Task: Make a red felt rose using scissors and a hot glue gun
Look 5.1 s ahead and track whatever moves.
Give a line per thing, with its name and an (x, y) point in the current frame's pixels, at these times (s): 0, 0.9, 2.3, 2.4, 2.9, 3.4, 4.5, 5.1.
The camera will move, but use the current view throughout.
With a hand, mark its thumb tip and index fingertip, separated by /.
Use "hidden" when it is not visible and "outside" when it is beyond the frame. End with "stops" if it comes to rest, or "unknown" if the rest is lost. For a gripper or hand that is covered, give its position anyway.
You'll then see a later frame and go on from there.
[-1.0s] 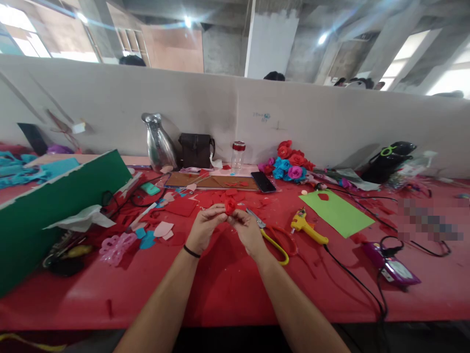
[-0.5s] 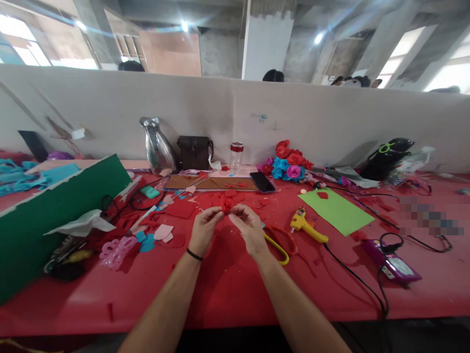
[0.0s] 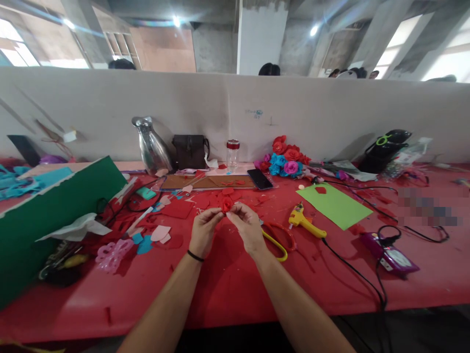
red felt rose: (227, 205) (227, 205) (229, 207) (228, 206) (230, 209) (232, 211) stops
yellow and red handled scissors: (272, 236) (272, 236) (272, 236) (272, 236) (272, 236) (272, 236) (262, 232) (279, 243)
left hand: (225, 215)/(222, 211) (225, 214)/(224, 211) (226, 214)/(226, 213) (225, 213)/(226, 213) (226, 213)/(226, 214) (229, 217)/(229, 218) (221, 212)/(226, 213) (221, 212)/(225, 213)
right hand: (228, 213)/(231, 214) (230, 213)/(233, 214) (237, 209)/(238, 212) (238, 210)/(239, 213) (237, 210)/(238, 212) (238, 207)/(238, 212) (271, 239)/(267, 227) (268, 242)/(267, 239)

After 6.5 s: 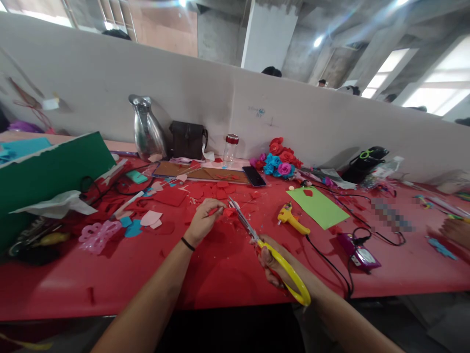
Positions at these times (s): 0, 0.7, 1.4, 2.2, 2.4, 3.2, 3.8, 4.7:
red felt rose: (229, 212) (229, 213) (215, 190) (217, 191) (217, 190) (215, 195) (219, 192) (222, 193)
yellow and red handled scissors: (264, 249) (269, 247) (249, 231) (242, 229) (242, 229) (256, 216) (265, 218) (265, 218)
left hand: (224, 209)/(226, 211) (225, 210)/(226, 211) (214, 200)/(213, 200) (217, 201)/(215, 201) (216, 201)/(214, 201) (217, 203)/(214, 202) (218, 202)/(215, 201) (223, 204)/(220, 203)
right hand: (262, 247)/(254, 251) (258, 244)/(258, 246) (244, 224)/(237, 232) (237, 226)/(232, 232) (237, 226)/(233, 231) (258, 217)/(257, 214) (218, 205)/(216, 205) (221, 206)/(223, 209)

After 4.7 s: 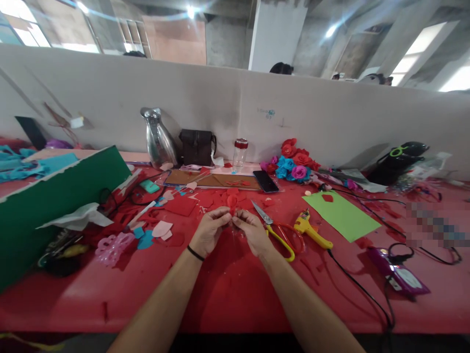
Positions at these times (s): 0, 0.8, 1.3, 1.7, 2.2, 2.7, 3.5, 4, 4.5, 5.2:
red felt rose: (231, 204) (231, 204) (238, 209) (237, 207) (237, 208) (236, 208) (151, 186) (175, 189) (197, 204) (192, 205)
red felt petal: hidden hidden hidden hidden hidden hidden hidden (229, 205) (227, 209) (213, 223)
left hand: (233, 216)/(230, 214) (231, 211)/(232, 210) (236, 215)/(234, 211) (235, 214)/(233, 210) (237, 215)/(235, 212) (237, 216)/(236, 218) (162, 192)/(154, 200) (188, 199)/(181, 203) (219, 209)/(216, 212) (213, 208)/(207, 209)
right hand: (231, 219)/(233, 221) (239, 216)/(242, 210) (241, 214)/(244, 212) (241, 213)/(244, 212) (240, 214)/(244, 213) (241, 213)/(243, 214) (232, 219)/(229, 219) (227, 204)/(227, 206) (230, 206)/(231, 207) (206, 227)/(208, 214)

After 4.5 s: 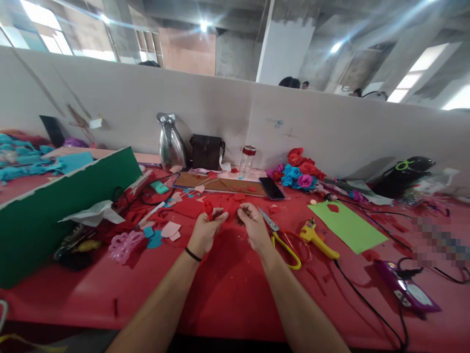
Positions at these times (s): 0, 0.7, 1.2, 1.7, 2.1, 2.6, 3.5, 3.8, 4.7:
red felt rose: (208, 207) (203, 207) (154, 198) (71, 227) (194, 228) (196, 236) (215, 250) (221, 247) (203, 245)
red felt petal: (236, 213) (221, 226) (183, 220) (139, 251) (217, 242) (218, 249) (238, 271) (249, 266) (233, 267)
left hand: (229, 212)/(225, 215) (223, 211)/(217, 212) (191, 198)/(179, 202) (158, 243)/(143, 237) (220, 222)/(208, 228) (226, 246)/(217, 244) (249, 271)/(233, 268) (254, 269)/(240, 262) (236, 260)/(221, 260)
right hand: (239, 210)/(239, 211) (214, 229)/(216, 217) (242, 214)/(237, 219) (248, 209)/(241, 208) (225, 242)/(217, 237) (299, 273)/(296, 268) (281, 254)/(278, 255) (257, 263)/(258, 257) (289, 250)/(288, 227)

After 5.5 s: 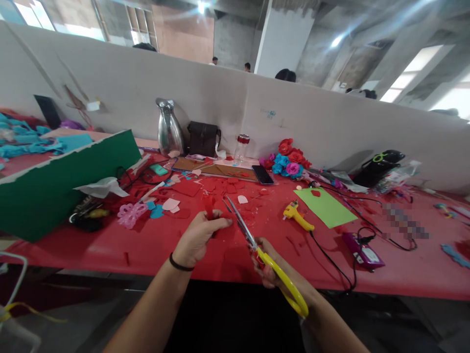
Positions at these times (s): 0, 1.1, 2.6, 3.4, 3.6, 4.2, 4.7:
red felt rose: (209, 205) (201, 200) (220, 222) hidden hidden (224, 220) (223, 220)
yellow and red handled scissors: (263, 257) (254, 211) (250, 203) stops
yellow hot glue gun: (296, 216) (296, 216) (256, 230) (242, 233) (242, 232) (244, 230) (247, 235)
red felt petal: (231, 227) (226, 220) (225, 236) stops
left hand: (233, 222)/(220, 218) (228, 213)/(217, 217) (216, 233)/(214, 236) unknown
right hand: (260, 269)/(249, 248) (254, 216)/(257, 207) (256, 238)/(259, 250) (238, 242)/(254, 255) (239, 241)/(253, 255) (243, 239)/(253, 251) (244, 244)/(247, 243)

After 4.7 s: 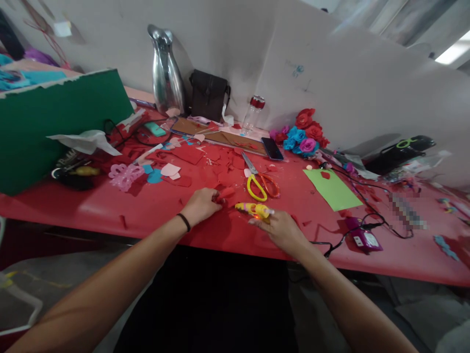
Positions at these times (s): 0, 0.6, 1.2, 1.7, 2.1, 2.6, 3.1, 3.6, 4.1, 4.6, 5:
red felt rose: (226, 192) (226, 193) (206, 182) (205, 182) (216, 185) (222, 187) (221, 190) (223, 191) (228, 194) (230, 193) (232, 193)
yellow hot glue gun: (256, 211) (287, 204) (314, 205) stops
red felt petal: (234, 211) (234, 211) (230, 195) (230, 181) (263, 186) hidden hidden (263, 195) (273, 200) hidden (270, 189)
left hand: (222, 204)/(218, 207) (220, 205)/(218, 207) (211, 195)/(211, 198) (207, 200)/(201, 199) (220, 200)/(213, 204) (224, 205)/(217, 204) (224, 206)/(218, 203) (226, 207)/(219, 206) (229, 210)/(223, 206) (232, 209)/(226, 203) (234, 207)/(231, 202)
right hand: (248, 219)/(251, 218) (295, 212)/(293, 205) (228, 198)/(231, 196) (233, 183)/(233, 180) (241, 183)/(243, 185) (236, 185)/(239, 187) (235, 186)/(238, 188) (234, 198)/(233, 198) (234, 204)/(231, 207) (232, 205)/(231, 203) (231, 204)/(231, 203)

